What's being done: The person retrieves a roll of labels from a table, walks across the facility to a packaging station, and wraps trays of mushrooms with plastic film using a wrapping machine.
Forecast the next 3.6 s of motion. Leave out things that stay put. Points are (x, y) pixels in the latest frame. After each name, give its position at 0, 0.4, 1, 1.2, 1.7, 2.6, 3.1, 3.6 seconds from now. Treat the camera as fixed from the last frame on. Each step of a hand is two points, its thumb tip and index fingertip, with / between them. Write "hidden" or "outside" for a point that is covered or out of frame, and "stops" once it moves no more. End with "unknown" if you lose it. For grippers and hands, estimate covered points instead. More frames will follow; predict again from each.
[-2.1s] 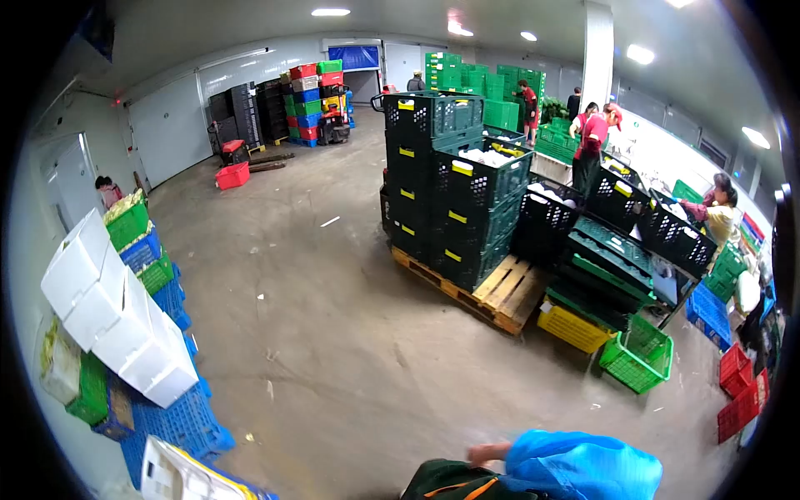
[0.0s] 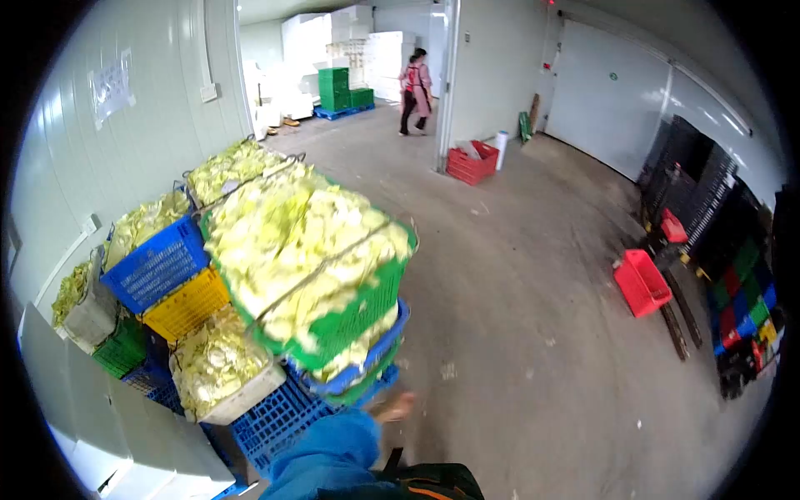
roll of green and white labels: hidden hidden hidden hidden (213, 177) (213, 177) (214, 176) (223, 132)
left hand: (414, 410)/(414, 409) (488, 295)/(490, 297) (383, 217)/(382, 220) (359, 171)/(358, 174) (332, 195)/(333, 200) (216, 160)/(214, 162) (212, 176)/(210, 179) (223, 132)/(219, 133)
right hand: (510, 492)/(509, 499) (556, 312)/(557, 318) (485, 214)/(487, 217) (456, 201)/(459, 203) (353, 133)/(356, 134) (275, 133)/(275, 134) (283, 142)/(284, 144) (255, 146)/(256, 148)

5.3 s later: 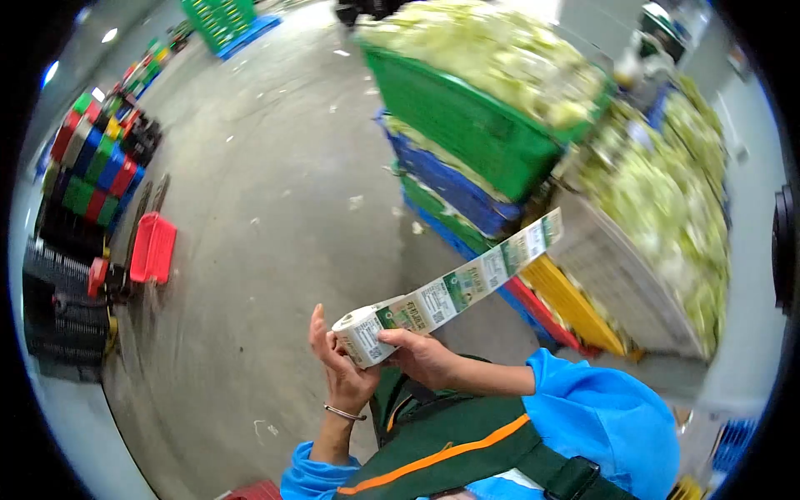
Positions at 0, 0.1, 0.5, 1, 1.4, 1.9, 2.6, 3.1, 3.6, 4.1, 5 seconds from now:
roll of green and white labels: (365, 335) (439, 392) (454, 228) (432, 55) (440, 3) outside outside outside outside (597, 0) (611, 2)
left hand: (378, 344)/(333, 317) (412, 367)/(376, 342) (457, 232)/(424, 190) (428, 51)/(434, 66) (438, 1)/(445, 10) outside outside outside outside outside (611, 1)/(611, 3)
right hand: (384, 329)/(365, 332) (414, 352)/(394, 353) (453, 187)/(439, 191) (448, 45)/(444, 49) outside/(448, 1) outside outside outside outside (597, 1)/(597, 1) (612, 2)/(612, 2)

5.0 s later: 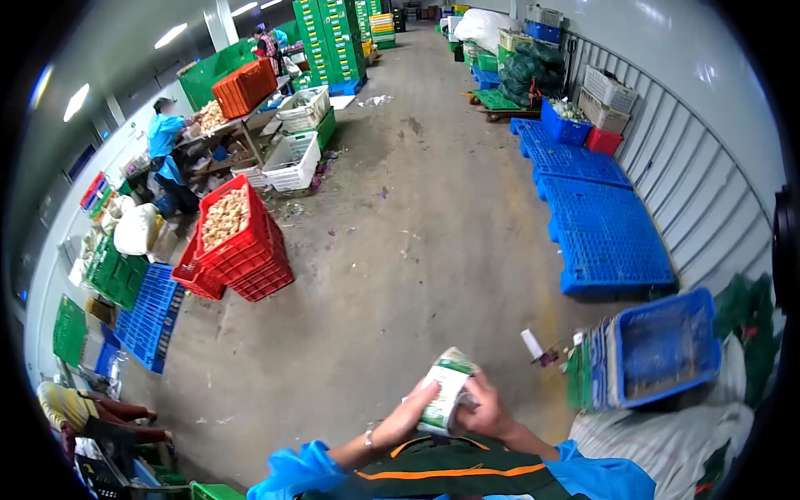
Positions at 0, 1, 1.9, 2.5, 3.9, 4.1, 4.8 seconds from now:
roll of green and white labels: (446, 392) (440, 68) (433, 45) (421, 31) (420, 18) stops
left hand: (433, 385)/(448, 381) (435, 64)/(436, 63) (432, 43)/(431, 44) (421, 29)/(421, 31) (420, 18)/(420, 19) stops
right hand: (455, 407)/(454, 382) (444, 74)/(447, 74) (434, 45)/(432, 47) (423, 31)/(422, 32) (421, 18)/(422, 19) stops

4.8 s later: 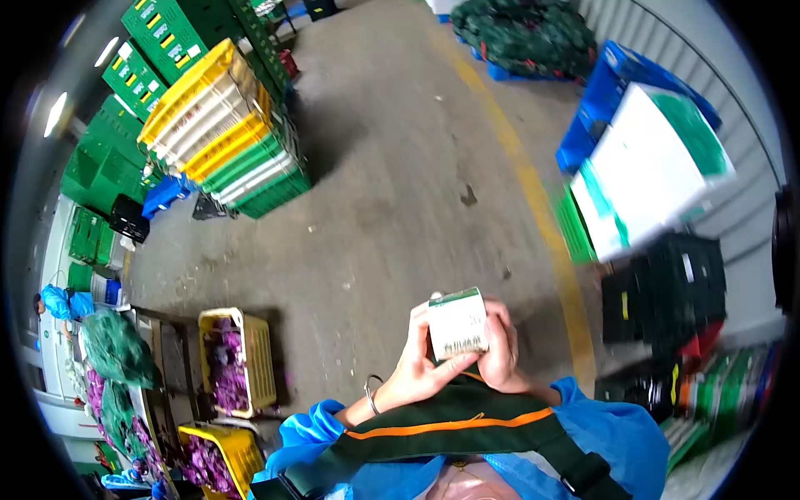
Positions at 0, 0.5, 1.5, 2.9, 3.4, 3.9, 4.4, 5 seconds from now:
roll of green and white labels: (458, 324) (364, 50) outside outside outside outside outside (245, 4)
left hand: (471, 354)/(448, 307) (367, 47)/(365, 51) outside outside outside outside outside (244, 7)/(246, 6)
right hand: (492, 315)/(471, 304) (375, 43)/(370, 47) outside outside outside outside outside (245, 3)/(243, 4)

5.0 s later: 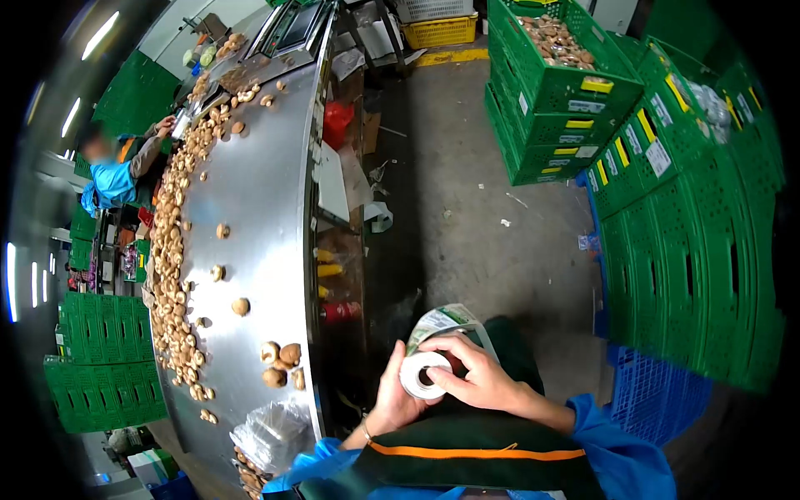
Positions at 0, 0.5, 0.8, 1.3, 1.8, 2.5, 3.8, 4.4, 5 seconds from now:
roll of green and white labels: (426, 374) (363, 119) (361, 69) (375, 39) (380, 103) (412, 114) (392, 104) (404, 90) (405, 89)
clear plastic tray: hidden hidden hidden (369, 53) (367, 88) (407, 88) (391, 91) (401, 90) (400, 83)
left hand: (393, 345)/(435, 351) (346, 120)/(364, 105) (347, 74)/(357, 64) (365, 44)/(376, 42) (373, 104)/(377, 107) (413, 106)/(410, 115) (381, 104)/(385, 104) (400, 85)/(396, 81) (396, 89)/(392, 86)
right hand: (433, 374)/(427, 350) (400, 67)/(395, 70) (405, 69)/(402, 71) (405, 70)/(405, 73) (375, 94)/(381, 95) (427, 92)/(430, 98) (423, 85)/(421, 88) (416, 94)/(411, 96) (418, 88)/(413, 91)

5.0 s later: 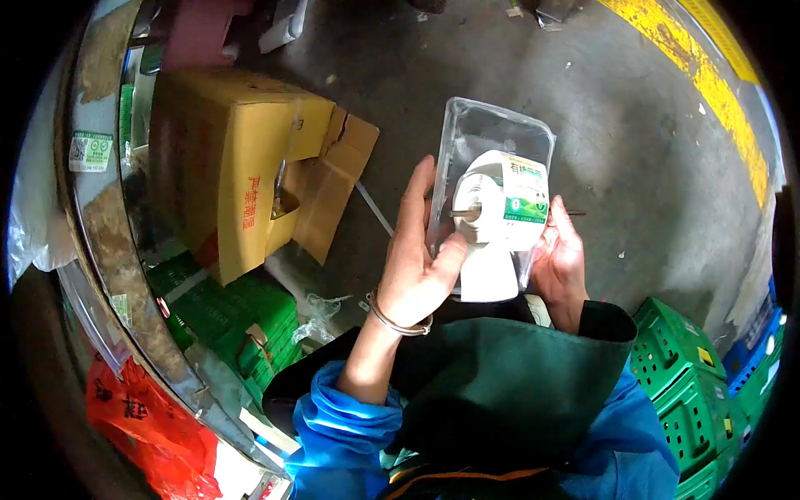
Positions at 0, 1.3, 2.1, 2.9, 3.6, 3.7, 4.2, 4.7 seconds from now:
roll of green and white labels: (500, 203) (488, 164) (280, 39) hidden hidden hidden hidden hidden
clear plastic tray: (494, 175) (486, 148) (414, 51) hidden hidden hidden hidden hidden
thin brown wooden stick: (550, 212) (556, 183) hidden hidden hidden hidden hidden hidden
left hand: (442, 230)/(436, 174) (448, 192)/(421, 140) (268, 305)/(213, 223) unknown
right hand: (561, 198)/(532, 197) (543, 175)/(525, 137) (454, 67)/(464, 64) unknown

